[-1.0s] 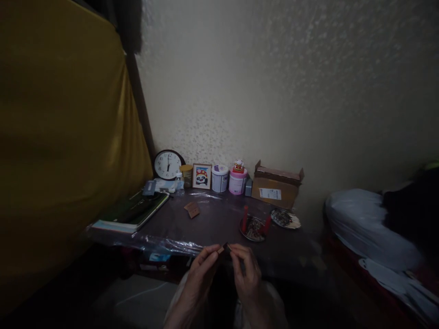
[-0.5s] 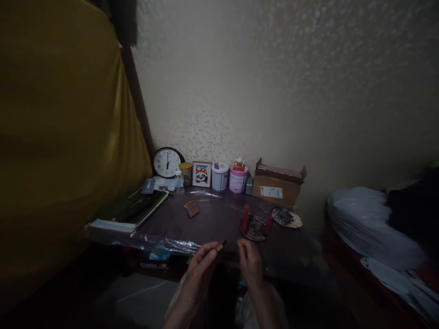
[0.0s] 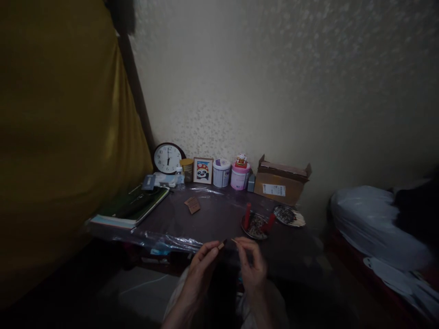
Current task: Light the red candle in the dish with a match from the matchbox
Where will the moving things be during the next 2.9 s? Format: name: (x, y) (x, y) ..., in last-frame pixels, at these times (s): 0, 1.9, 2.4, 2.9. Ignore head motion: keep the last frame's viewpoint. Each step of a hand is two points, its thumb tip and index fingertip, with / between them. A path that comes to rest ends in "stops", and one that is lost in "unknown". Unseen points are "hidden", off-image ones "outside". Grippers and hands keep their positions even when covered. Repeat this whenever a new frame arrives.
small dark matchbox: (222, 244) (214, 248) stops
wooden matchstick: (233, 240) hidden hidden (257, 227)
left hand: (217, 249)/(218, 243) (207, 252)/(209, 247) stops

